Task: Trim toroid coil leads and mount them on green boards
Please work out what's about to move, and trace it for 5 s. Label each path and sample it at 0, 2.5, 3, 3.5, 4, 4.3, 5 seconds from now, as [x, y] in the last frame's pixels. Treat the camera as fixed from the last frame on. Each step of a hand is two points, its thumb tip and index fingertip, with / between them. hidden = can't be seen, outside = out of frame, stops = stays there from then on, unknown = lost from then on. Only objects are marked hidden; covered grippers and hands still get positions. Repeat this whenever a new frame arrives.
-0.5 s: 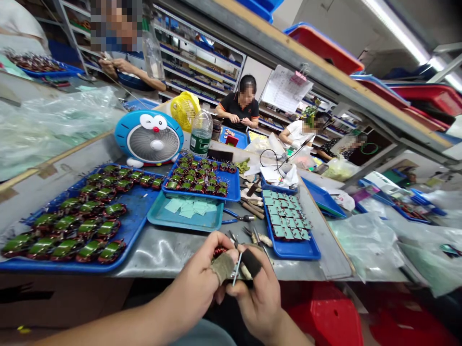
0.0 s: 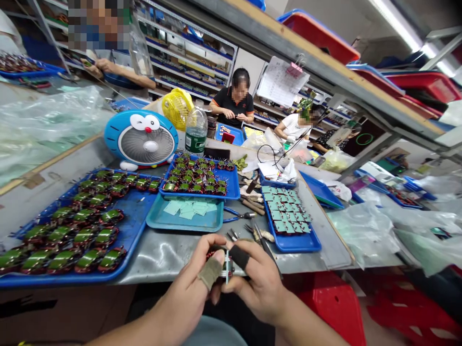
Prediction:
copper-wound toroid coil with green board: [219, 262] [193, 218] [189, 218] [191, 217] [192, 225] [193, 227] [200, 266]
small hammer with black grip: [264, 246] hidden hidden [242, 241] [264, 228] stops
pliers with tape-wrapped handles: [238, 240] [238, 240] [238, 240] [238, 240] [242, 252] [244, 244] [236, 277]
left hand: [223, 249]/[226, 248] [194, 196]/[198, 200] [190, 199]/[192, 198] [189, 198]/[187, 200] [184, 203]/[195, 205] [201, 213]/[194, 204] [218, 290]/[219, 258]

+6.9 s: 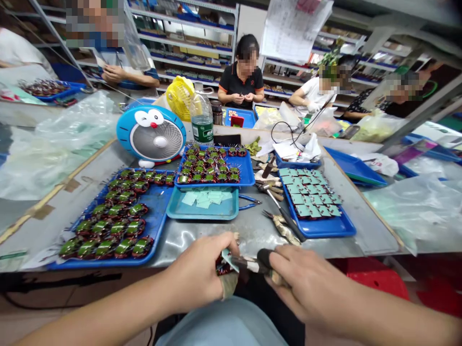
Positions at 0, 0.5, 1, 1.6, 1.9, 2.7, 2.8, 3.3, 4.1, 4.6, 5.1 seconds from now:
copper-wound toroid coil with green board: [225, 263] [227, 252] [222, 244] [227, 254] [229, 254] [232, 232] [229, 232] [234, 244] [214, 237] [219, 247] [227, 265]
pliers with tape-wrapped handles: [261, 268] [258, 262] [267, 252] [271, 272] [270, 271] [268, 228] [261, 228] [256, 238] [263, 239] [254, 263] [261, 278]
left hand: [236, 277]/[236, 268] [244, 263]/[238, 248] [242, 259]/[234, 242] [247, 265]/[243, 253] [251, 265]/[245, 255] [230, 236]/[224, 212] [228, 237]/[218, 212] [245, 264]/[240, 224] [228, 242]/[220, 224] [237, 259]/[232, 242] [244, 278]/[240, 269]
right hand: [272, 278]/[272, 284] [263, 272]/[264, 275] [264, 269]/[268, 269] [270, 283]/[276, 284] [274, 285]/[274, 285] [249, 228]/[252, 213] [246, 228]/[246, 216] [248, 240]/[242, 233] [250, 253]/[252, 261] [256, 275]/[261, 278] [274, 284]/[276, 288]

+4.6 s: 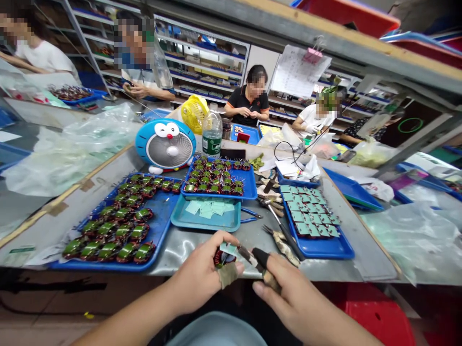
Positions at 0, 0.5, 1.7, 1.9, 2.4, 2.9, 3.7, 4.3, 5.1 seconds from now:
copper-wound toroid coil with green board: [225, 255] [232, 273] [242, 258] [235, 248] [242, 259] [238, 257] [231, 252] [233, 268] [197, 228]
pliers with tape-wrapped handles: [261, 269] [266, 284] [273, 265] [269, 256] [265, 257] [268, 252] [261, 252] [261, 264] [268, 264]
left hand: [243, 267]/[237, 251] [248, 287]/[245, 278] [262, 258]/[252, 258] [255, 255]/[244, 239] [255, 271]/[252, 253] [246, 266]/[248, 262] [242, 261]/[243, 257] [243, 275]/[244, 276] [191, 211]/[222, 212]
right hand: [259, 286]/[263, 289] [276, 297]/[278, 301] [285, 272]/[280, 275] [278, 264]/[277, 268] [274, 266]/[270, 267] [280, 258]/[275, 260] [272, 262]/[265, 263] [280, 274]/[273, 276] [261, 270]/[256, 254]

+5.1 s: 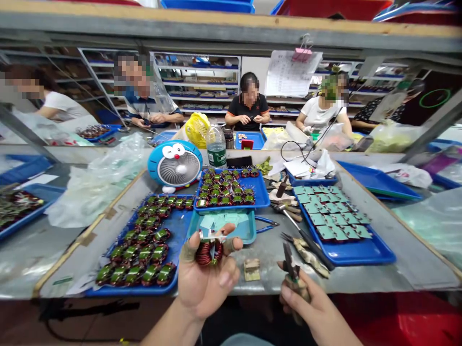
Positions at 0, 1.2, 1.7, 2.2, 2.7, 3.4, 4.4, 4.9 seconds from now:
copper-wound toroid coil with green board: [211, 248] [247, 252] [244, 267] [239, 277] [239, 283] [222, 247] [253, 259] [252, 263]
pliers with tape-wrapped handles: [292, 277] [277, 254] [273, 261] [276, 266] [283, 278] [283, 262] [283, 258] [283, 258]
left hand: [203, 231]/[234, 228] [252, 259]/[255, 244] [258, 280]/[249, 256] [255, 283]/[251, 278] [255, 297]/[251, 291] [196, 226]/[228, 223] [259, 268]/[256, 255] [257, 277]/[252, 249]
right hand: [285, 285]/[278, 266] [269, 264]/[266, 244] [284, 273]/[274, 273] [297, 276]/[290, 282] [301, 299]/[303, 302] [277, 271]/[278, 259] [273, 268]/[272, 252] [268, 273]/[262, 245]

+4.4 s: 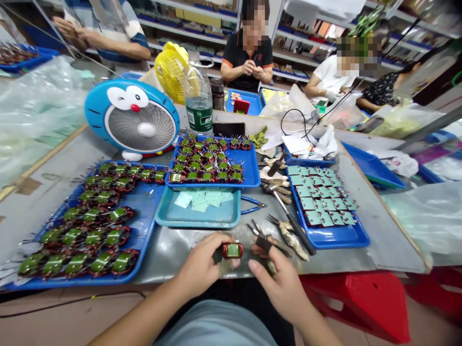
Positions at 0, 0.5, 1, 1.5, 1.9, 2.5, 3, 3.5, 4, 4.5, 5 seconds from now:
copper-wound toroid coil with green board: [232, 251] [231, 252] [232, 249] [233, 250] [233, 250] [233, 248] [234, 248] [235, 246] [234, 248] [234, 261] [228, 266]
small hammer with black grip: [292, 220] [292, 220] [292, 220] [292, 220] [292, 220] [288, 210] [296, 254] [298, 318] [280, 310] [314, 325] outside
left hand: [238, 262]/[236, 245] [234, 268]/[233, 237] [241, 267]/[241, 239] [238, 268]/[237, 238] [236, 267]/[232, 233] [240, 262]/[238, 240] [242, 262]/[240, 244] [242, 260]/[239, 243] [243, 263]/[239, 242] [248, 281]/[243, 259] [241, 275]/[229, 269]
right hand: [254, 261]/[255, 242] [247, 261]/[244, 232] [237, 256]/[233, 242] [236, 262]/[236, 236] [263, 261]/[264, 237] [286, 219]/[285, 220] [299, 254]/[288, 261] [284, 297]/[272, 297] [285, 314]/[274, 287] [307, 345]/[293, 299] outside

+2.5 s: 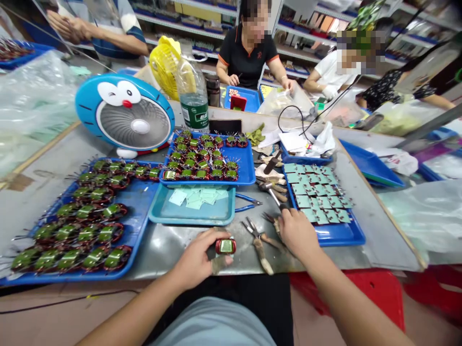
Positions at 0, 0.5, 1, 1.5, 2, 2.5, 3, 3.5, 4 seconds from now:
copper-wound toroid coil with green board: [225, 246] [226, 246] [227, 245] [226, 246] [222, 260] [215, 265] [207, 254] [227, 251] [235, 245]
small hammer with black grip: [283, 209] [287, 252] [285, 314] [268, 307] [297, 322] outside [290, 263] [309, 266] [309, 266]
left hand: [231, 260]/[231, 239] [234, 260]/[233, 243] [234, 258]/[232, 241] [234, 261]/[231, 240] [236, 279]/[232, 258] [228, 273]/[217, 267] [224, 263]/[215, 254] [239, 236]/[223, 240] [227, 250]/[239, 220]
right hand: [280, 218]/[280, 219] [290, 252]/[280, 259] [273, 296]/[263, 295] [273, 313]/[265, 285] [291, 344]/[279, 298] outside [286, 272]/[279, 264] [232, 279]/[229, 238] [236, 287]/[233, 247]

